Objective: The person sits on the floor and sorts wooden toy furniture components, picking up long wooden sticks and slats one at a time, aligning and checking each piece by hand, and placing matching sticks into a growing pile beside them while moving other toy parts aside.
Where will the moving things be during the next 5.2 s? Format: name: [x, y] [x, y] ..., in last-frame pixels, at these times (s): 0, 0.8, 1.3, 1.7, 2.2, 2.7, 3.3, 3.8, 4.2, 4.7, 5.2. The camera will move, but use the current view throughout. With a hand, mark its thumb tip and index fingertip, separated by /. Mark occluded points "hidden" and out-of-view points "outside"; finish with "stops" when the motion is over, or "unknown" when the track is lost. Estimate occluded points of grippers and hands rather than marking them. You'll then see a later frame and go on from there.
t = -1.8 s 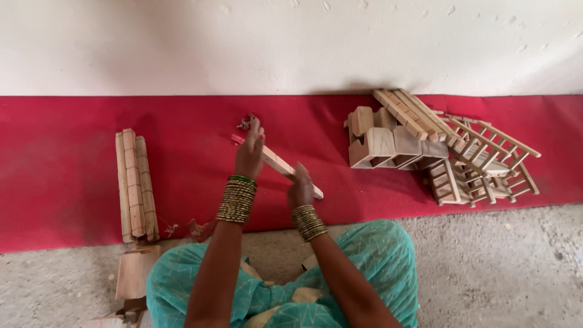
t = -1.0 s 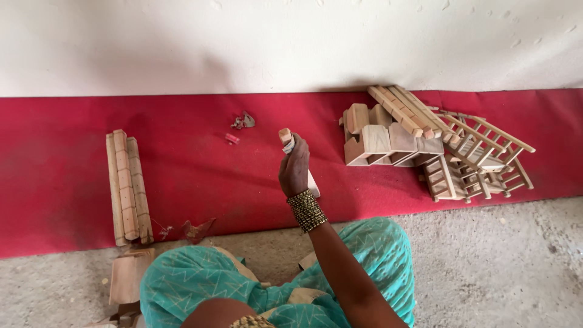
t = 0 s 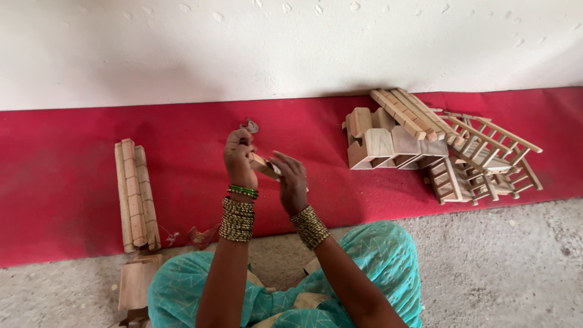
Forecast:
grooved wooden stick: [275, 171] [263, 176] [267, 178] [274, 174] [255, 181] [249, 167] [293, 159] [287, 178] [391, 109] [388, 117] [385, 119]
small brown sandpaper piece: [273, 167] [301, 183] hidden hidden hidden hidden hidden hidden hidden hidden hidden
left hand: [249, 145]/[251, 137] [233, 153]/[234, 142] [227, 137]/[229, 137] [235, 133]/[240, 130] [261, 164]/[265, 166] [264, 155]/[270, 158] [293, 175]/[286, 172] [283, 183]/[283, 164] [216, 172]/[195, 158] [192, 193]/[164, 199] [171, 197]/[137, 200]
right hand: [282, 170]/[277, 160] [306, 189]/[298, 174] [291, 191]/[282, 173] [272, 185]/[268, 163] [318, 187]/[314, 174] [310, 170]/[303, 178] [293, 117]/[300, 128] [321, 186]/[321, 177] [398, 133]/[408, 137] [402, 121]/[405, 123] [408, 113]/[408, 122]

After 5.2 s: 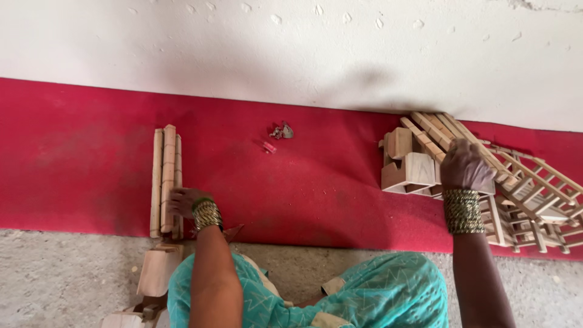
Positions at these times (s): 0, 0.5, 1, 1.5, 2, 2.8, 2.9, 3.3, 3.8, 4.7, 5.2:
grooved wooden stick: [168, 178] [191, 176] [256, 162] [322, 193] [305, 173] [299, 173] [292, 174] [303, 173] [299, 179] [307, 178] [298, 184]
small brown sandpaper piece: hidden [419, 163] [370, 174] [324, 188] [311, 172] hidden hidden hidden [327, 186] [328, 189] [329, 191]
left hand: [200, 190]/[168, 187] [190, 195]/[172, 199] [252, 161]/[251, 160] [304, 168]/[308, 173] [290, 143]/[293, 143] [264, 145]/[259, 139] [252, 146]/[249, 142] [251, 145]/[251, 144] [270, 148]/[269, 139] [266, 140]/[277, 137] [251, 143]/[261, 146]
right hand: [459, 143]/[457, 152] [420, 161]/[418, 161] [375, 174]/[375, 169] [327, 187]/[325, 182] [322, 170]/[321, 170] [318, 177]/[307, 164] [326, 183]/[317, 176] [298, 186]/[290, 167] [331, 187]/[325, 179] [312, 179]/[303, 165] [333, 188]/[324, 184]

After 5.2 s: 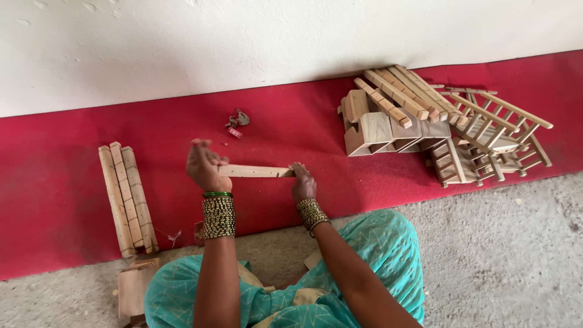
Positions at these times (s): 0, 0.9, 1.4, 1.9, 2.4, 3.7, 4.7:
grooved wooden stick: [256, 171] [262, 169] [259, 176] [241, 188] [318, 128] [424, 91] [424, 91]
grooved wooden stick: [139, 199] [139, 199] [139, 199] [139, 199] [139, 199] [162, 188] [167, 185]
grooved wooden stick: [127, 194] [127, 194] [127, 194] [127, 194] [127, 194] [145, 183] [152, 188]
small brown sandpaper piece: [293, 169] hidden hidden hidden hidden [471, 121] [433, 150]
left hand: [195, 142]/[206, 141] [244, 151]/[249, 154] [226, 161]/[234, 168] [151, 166]/[170, 160] [178, 130]/[175, 123] [172, 192]/[141, 207] [179, 200]/[154, 206]
right hand: [297, 165]/[288, 164] [307, 179]/[300, 161] [327, 158]/[316, 156] [305, 184]/[301, 190] [384, 148]/[375, 147] [471, 114]/[471, 111] [432, 152]/[433, 146]

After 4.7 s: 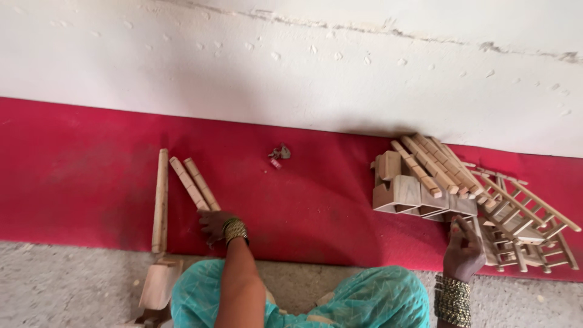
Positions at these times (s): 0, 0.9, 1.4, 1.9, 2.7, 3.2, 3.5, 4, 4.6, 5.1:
grooved wooden stick: [209, 196] [305, 213] [307, 198] [294, 199] [295, 201] [290, 202] [295, 201] [298, 204] [298, 203] [299, 208]
grooved wooden stick: [196, 195] [208, 198] stops
small brown sandpaper piece: [460, 224] [346, 203] [335, 203] [325, 203] hidden hidden hidden [328, 200] [329, 200] [329, 205]
left hand: [215, 211]/[192, 212] [287, 204]/[291, 204] [301, 173]/[301, 168] [268, 168]/[266, 165] [262, 172]/[275, 174] [241, 170]/[250, 183] [249, 169]/[256, 177] [267, 175]/[274, 180] [253, 169]/[267, 178] [272, 177]/[282, 185]
right hand: [458, 226]/[460, 220] [344, 206]/[344, 197] [306, 194]/[303, 182] [326, 210]/[321, 190] [316, 204]/[308, 194] [319, 211]/[314, 192] [293, 211]/[286, 191] [330, 202]/[323, 192] [333, 196]/[331, 197] [336, 211]/[329, 195]

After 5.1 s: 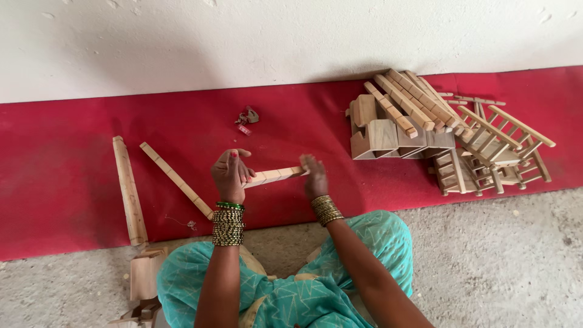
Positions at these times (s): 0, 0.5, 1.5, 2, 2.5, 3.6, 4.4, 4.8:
grooved wooden stick: [272, 175] [273, 173] [261, 173] [273, 173] [274, 174] [278, 135] [232, 179] [385, 101]
small brown sandpaper piece: [306, 164] [260, 174] [288, 169] [305, 171] [305, 169] hidden hidden hidden
left hand: [233, 150]/[247, 156] [208, 149]/[217, 149] [181, 171]/[203, 160] [228, 148]/[236, 148] [239, 149]/[243, 148] [292, 138]/[269, 112] [109, 142]/[131, 134] [192, 150]/[183, 155]
right hand: [314, 169]/[304, 154] [273, 182]/[259, 164] [300, 177]/[285, 158] [315, 175]/[302, 161] [311, 173]/[298, 154] [285, 148]/[288, 137] [303, 214]/[295, 204] [402, 132]/[408, 148]

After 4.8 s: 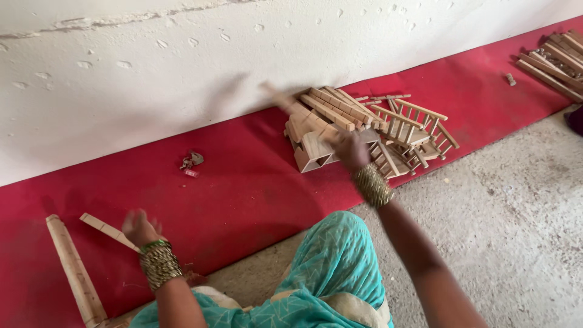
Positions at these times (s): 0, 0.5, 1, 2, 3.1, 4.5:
grooved wooden stick: [306, 116] [341, 100] [332, 105] stops
grooved wooden stick: [123, 239] [127, 240] [199, 187] [240, 202] [239, 197] [237, 208]
left hand: [137, 205]/[129, 213] [173, 251]/[150, 267] [209, 206]/[206, 202] [195, 208]/[199, 204] [204, 208]/[200, 203] [179, 218]/[180, 216]
right hand: [328, 137]/[337, 149] [352, 108]/[357, 114] [332, 121]/[315, 126] [240, 210]/[222, 197] [281, 181]/[270, 166] [249, 204]/[237, 194]

